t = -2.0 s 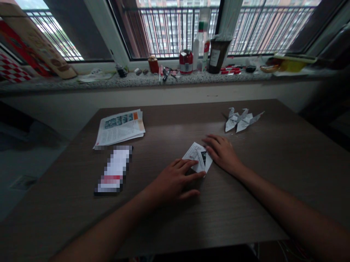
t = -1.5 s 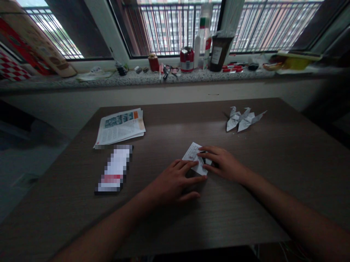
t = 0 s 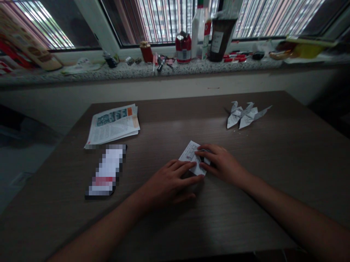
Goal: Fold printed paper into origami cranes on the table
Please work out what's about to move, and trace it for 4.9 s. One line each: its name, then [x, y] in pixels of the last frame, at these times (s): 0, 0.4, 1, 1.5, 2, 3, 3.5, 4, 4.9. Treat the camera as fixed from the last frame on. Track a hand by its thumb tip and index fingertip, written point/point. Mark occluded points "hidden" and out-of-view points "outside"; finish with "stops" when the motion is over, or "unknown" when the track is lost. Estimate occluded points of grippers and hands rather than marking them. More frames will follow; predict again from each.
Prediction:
left hand: [193, 196]/[203, 179] [194, 196]/[203, 179] [182, 173]/[190, 163] [184, 165]/[186, 162] [187, 158]/[186, 155] [188, 165]/[195, 156] [189, 170]/[198, 155] [191, 172]/[200, 157] [194, 180]/[202, 158]
right hand: [201, 164]/[194, 154] [201, 164]/[194, 155] [202, 166]/[194, 162] [199, 173]/[191, 164] [203, 180]/[193, 172] [205, 175]/[194, 164] [207, 179]/[195, 167] [210, 178]/[197, 165] [207, 165]/[197, 151]

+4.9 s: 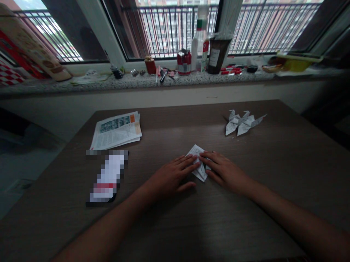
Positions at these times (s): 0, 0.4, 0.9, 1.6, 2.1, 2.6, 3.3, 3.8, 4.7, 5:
partly folded printed origami paper: [198, 162] [197, 162] [193, 169] [194, 169] [194, 168] [198, 166] [197, 166] [196, 165] [195, 164] [193, 164]
left hand: [195, 186]/[202, 165] [187, 166]/[194, 153] [185, 163]/[186, 163] [188, 163]/[184, 163] [188, 161]/[185, 162] [193, 175]/[197, 168] [191, 185]/[199, 173] [189, 187]/[199, 172] [192, 198]/[202, 180] [194, 201]/[204, 183]
right hand: [207, 171]/[197, 157] [208, 173]/[197, 160] [206, 176]/[196, 169] [206, 176]/[195, 170] [207, 176]/[195, 172] [208, 175]/[196, 168] [205, 171]/[195, 163] stops

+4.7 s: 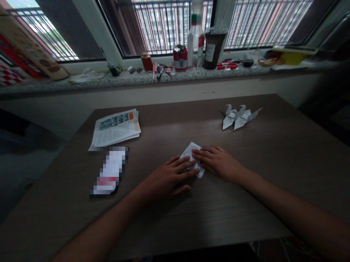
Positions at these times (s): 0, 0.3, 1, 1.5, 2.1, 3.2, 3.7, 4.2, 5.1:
left hand: [190, 189]/[200, 172] [192, 191]/[202, 175] [192, 195]/[203, 176] [187, 187]/[196, 166] [186, 179]/[194, 164] [191, 181]/[197, 165] [185, 170]/[187, 161] [185, 173]/[187, 161] [177, 155]/[173, 149]
right hand: [202, 165]/[192, 156] [202, 165]/[192, 156] [201, 166]/[192, 156] [199, 175]/[191, 155] [199, 174]/[191, 155] [201, 168]/[193, 151] [203, 170]/[195, 159] [202, 166]/[196, 165] [204, 153]/[203, 151]

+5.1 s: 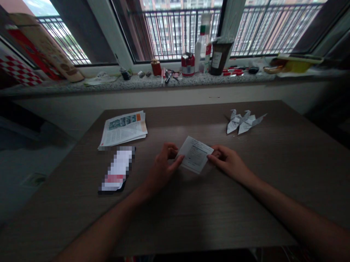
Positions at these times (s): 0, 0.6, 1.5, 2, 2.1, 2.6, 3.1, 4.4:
partly folded printed origami paper: [195, 154] [198, 160] stops
left hand: [182, 157]/[178, 151] [189, 171]/[195, 162] [195, 184]/[200, 173] [199, 193]/[205, 179] [200, 194]/[205, 179] [200, 193]/[205, 177] [200, 194]/[205, 177] [196, 193]/[205, 181]
right hand: [208, 156]/[207, 154] [209, 158]/[205, 147] [211, 159]/[207, 160] [207, 156]/[208, 157] [206, 156]/[208, 156] [204, 154]/[206, 155] stops

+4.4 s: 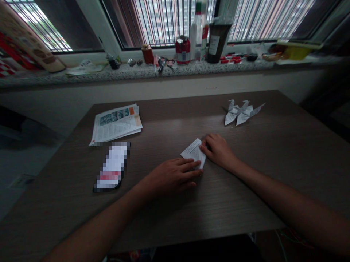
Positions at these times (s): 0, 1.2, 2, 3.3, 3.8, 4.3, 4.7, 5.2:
left hand: [195, 185]/[203, 173] [199, 188]/[205, 169] [198, 188]/[205, 170] [196, 191]/[206, 175] [185, 170]/[193, 162] [181, 163]/[188, 160] [186, 156]/[186, 156] [192, 150]/[190, 152]
right hand: [201, 146]/[204, 147] [202, 146]/[203, 146] [212, 164]/[203, 147] [206, 160]/[199, 143] [205, 165]/[198, 154] [206, 165]/[198, 158] [205, 166]/[196, 160] [204, 169]/[198, 167]

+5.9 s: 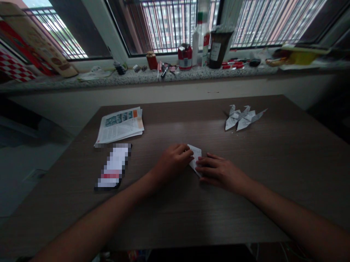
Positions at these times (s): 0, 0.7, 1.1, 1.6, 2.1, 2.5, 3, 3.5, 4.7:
left hand: [191, 159]/[192, 157] [194, 180]/[199, 163] [194, 180]/[199, 163] [188, 180]/[195, 167] [190, 188]/[199, 172] [193, 195]/[202, 176] [194, 197]/[203, 180] [191, 194]/[199, 170] [190, 184]/[200, 171]
right hand: [202, 179]/[195, 172] [203, 168]/[196, 162] [203, 168]/[194, 157] [202, 167]/[192, 158] [202, 168]/[193, 159] [202, 169]/[192, 157] [202, 168]/[192, 157] [200, 175]/[192, 157] [200, 179]/[192, 157]

